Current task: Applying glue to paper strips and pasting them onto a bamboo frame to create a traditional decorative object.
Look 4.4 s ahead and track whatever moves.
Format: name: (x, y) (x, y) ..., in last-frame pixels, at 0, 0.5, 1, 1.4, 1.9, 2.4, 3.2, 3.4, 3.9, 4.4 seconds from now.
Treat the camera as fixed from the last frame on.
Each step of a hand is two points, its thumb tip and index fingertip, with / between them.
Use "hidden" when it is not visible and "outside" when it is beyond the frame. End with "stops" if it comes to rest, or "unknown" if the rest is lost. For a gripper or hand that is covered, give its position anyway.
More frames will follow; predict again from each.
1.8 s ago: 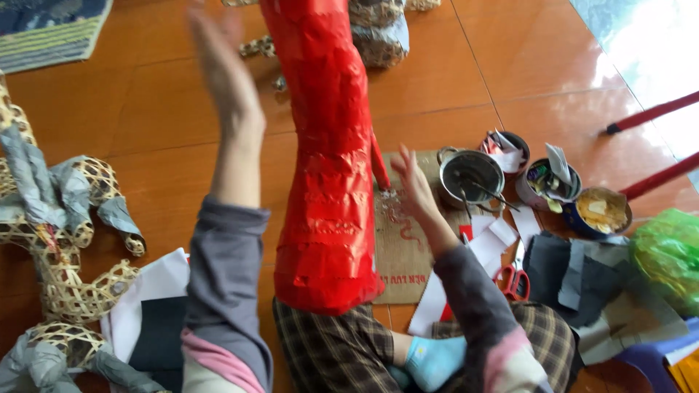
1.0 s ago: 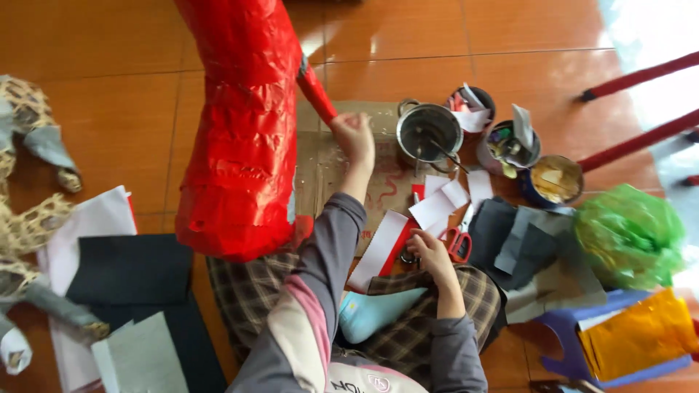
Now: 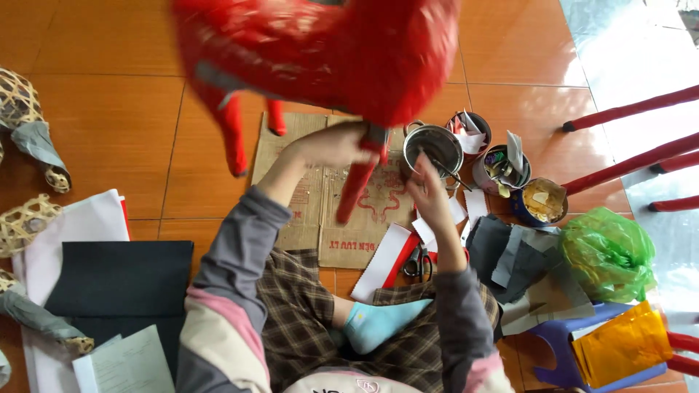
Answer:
red paper horse with gold muzzle: (322, 60) (318, 80) (317, 81) (318, 86) (319, 93) (320, 79) stops
short red and white paper strip: (428, 229) (428, 229) (428, 229) (428, 229) (428, 229) (428, 229) (428, 229) (446, 221) (453, 214) (344, 235)
left hand: (382, 161)/(382, 144) (310, 163)/(307, 129) (305, 155)/(290, 146) (302, 150)/(288, 140) (298, 156)/(285, 147) (286, 190)/(267, 172) (355, 258)/(356, 253) (355, 258)/(357, 254) (353, 256)/(355, 252) (334, 242)/(334, 239)
right hand: (402, 184)/(415, 158) (349, 163)/(366, 147) (346, 155)/(364, 156) (345, 159)/(360, 148) (345, 163)/(360, 153) (373, 261)/(375, 256) (427, 238)/(427, 238) (425, 237)/(429, 236) (425, 226)/(432, 235) (368, 225)/(367, 221)

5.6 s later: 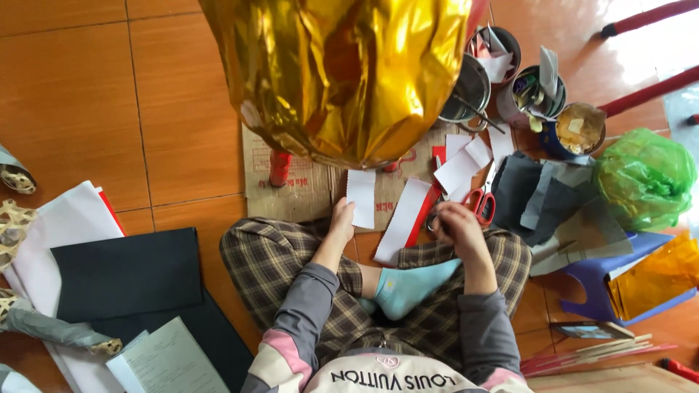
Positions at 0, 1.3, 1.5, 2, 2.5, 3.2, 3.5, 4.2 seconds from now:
short red and white paper strip: (360, 199) (358, 191) (363, 190) (364, 184) (366, 188) (349, 153) (292, 89) (331, 128)
thin wooden glue brush: (446, 204) (394, 186) (397, 198) (414, 248) (480, 115) (439, 143) stops
left hand: (354, 201)/(349, 196) (355, 205)/(356, 204) (362, 197)/(362, 197) (360, 187)/(356, 196) (357, 187)/(357, 187) (316, 183)/(329, 191) (261, 112)/(244, 78) (279, 102)/(273, 87)
right hand: (440, 209)/(435, 205) (400, 205)/(391, 190) (415, 228)/(408, 216) (422, 266)/(415, 253) (487, 147)/(489, 135) (341, 153)/(337, 122) (309, 117)/(311, 115) (340, 123)/(345, 126)

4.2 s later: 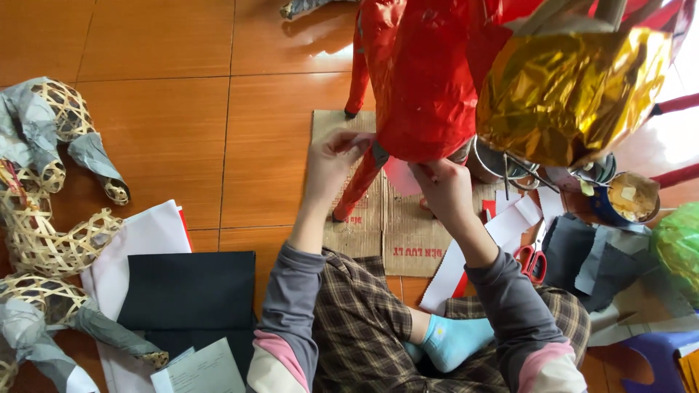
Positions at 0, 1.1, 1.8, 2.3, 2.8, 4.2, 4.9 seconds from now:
short red and white paper strip: (398, 172) (373, 149) (398, 183) (400, 184) (403, 186) (370, 193) (357, 178)
left hand: (373, 144)/(370, 132) (364, 144)/(368, 141) (385, 178)/(381, 171) (376, 185)/(378, 182) (388, 176)/(387, 173) (369, 190)/(371, 183) (346, 192)/(331, 185)
right hand: (412, 167)/(416, 170) (392, 148)/(401, 131) (391, 192)/(399, 192) (391, 191)/(398, 194) (395, 192)/(403, 201) (378, 177)/(373, 159) (370, 170)/(371, 165)

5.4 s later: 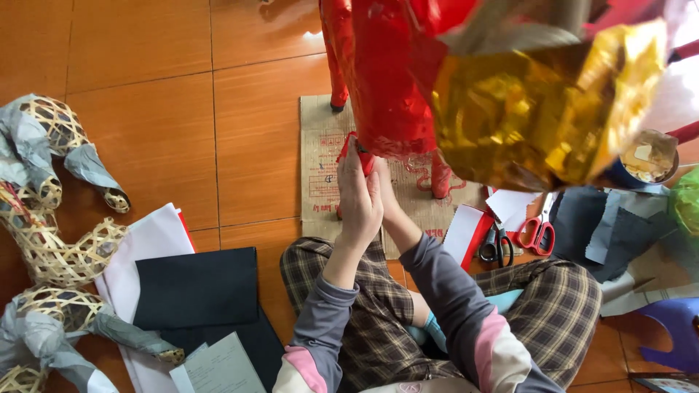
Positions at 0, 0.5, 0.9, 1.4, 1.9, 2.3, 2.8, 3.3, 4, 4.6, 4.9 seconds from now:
red paper horse with gold muzzle: (415, 82) (415, 82) (415, 82) (406, 88) (401, 72) (405, 81) (409, 74) (415, 79) (418, 71) stops
long red and white paper strip: (460, 235) (460, 235) (460, 235) (460, 235) (460, 235) (460, 235) (460, 235) (460, 235) (460, 235) (463, 248) (456, 257)
left hand: (372, 172)/(354, 143) (377, 161)/(362, 133) (387, 173)/(386, 142) (387, 169)/(367, 150) (364, 192)/(349, 178) (375, 162)/(351, 141) (388, 153)/(367, 140) (381, 158)/(382, 147) (385, 223)/(380, 216) (420, 248)/(418, 245) (431, 249)/(430, 245)
right hand: (354, 169)/(353, 156) (349, 178)/(348, 165) (343, 182)/(344, 168) (362, 207)/(371, 179) (427, 180)/(444, 152) (425, 180)/(443, 150) (331, 192)/(338, 154) (334, 194)/(327, 180) (417, 255)/(419, 256) (437, 260)/(441, 259) (425, 260)/(426, 251)

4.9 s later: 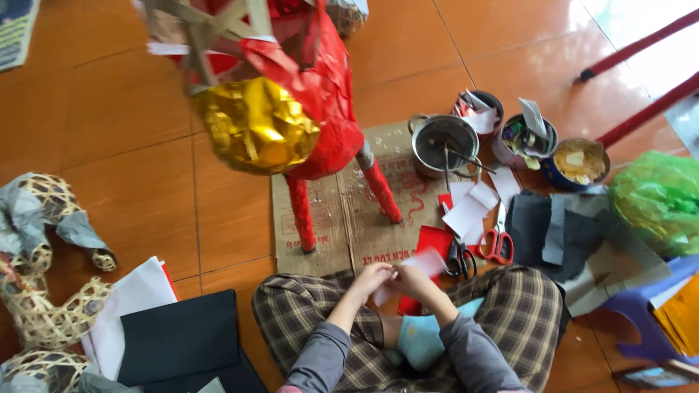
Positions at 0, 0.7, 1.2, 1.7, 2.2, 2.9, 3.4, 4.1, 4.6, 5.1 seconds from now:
long red and white paper strip: (413, 273) (355, 249) (361, 246) (353, 250) (356, 249) (361, 249) (376, 256) (376, 257) (384, 259) (350, 265)
thin wooden glue brush: (447, 167) (451, 158) (440, 198) (367, 242) (396, 282) (425, 313) (375, 241) (388, 255) (450, 172) (449, 178)
left hand: (395, 269)/(395, 266) (346, 259)/(348, 254) (372, 261)/(364, 250) (369, 265)/(360, 260) (378, 268)/(382, 266) (376, 268)/(373, 270) (383, 277)/(378, 282) (385, 277)/(383, 278) (386, 259)/(389, 262) (352, 254)/(355, 242)
right hand: (387, 280)/(389, 272) (452, 184)/(451, 178) (450, 235)/(445, 228) (391, 260)/(379, 250) (426, 308)/(412, 295) (441, 331)/(428, 314) (396, 265)/(385, 249) (416, 280)/(401, 264) (451, 202)/(449, 193) (379, 245)/(376, 247)

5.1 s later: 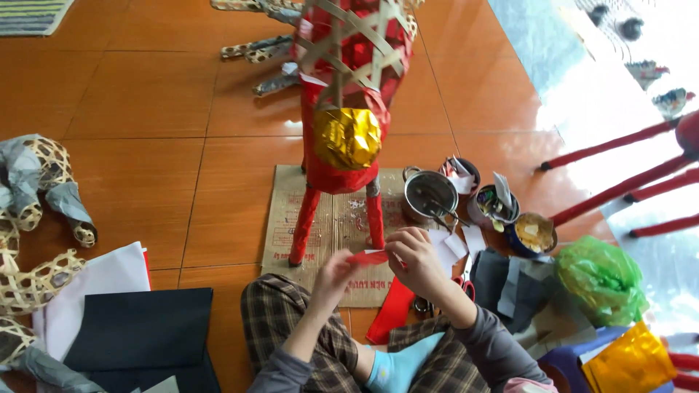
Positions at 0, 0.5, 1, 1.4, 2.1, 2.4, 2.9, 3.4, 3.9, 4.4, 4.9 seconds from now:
long red and white paper strip: (369, 258) (376, 182) outside outside outside outside outside outside outside outside outside
left hand: (357, 259)/(355, 253) (226, 197)/(243, 186) outside outside outside (275, 43)/(294, 27) (304, 48)/(318, 40) (273, 48)/(294, 35) (302, 54)/(316, 44) (298, 64)/(306, 45) (286, 92)/(285, 40)
right hand: (386, 252)/(383, 253) (508, 120)/(507, 121) outside outside outside/(451, 0) (428, 51)/(406, 35) (409, 70)/(393, 55) (409, 63)/(394, 60) (402, 77)/(386, 69) (396, 82)/(380, 85) (420, 107)/(413, 52)

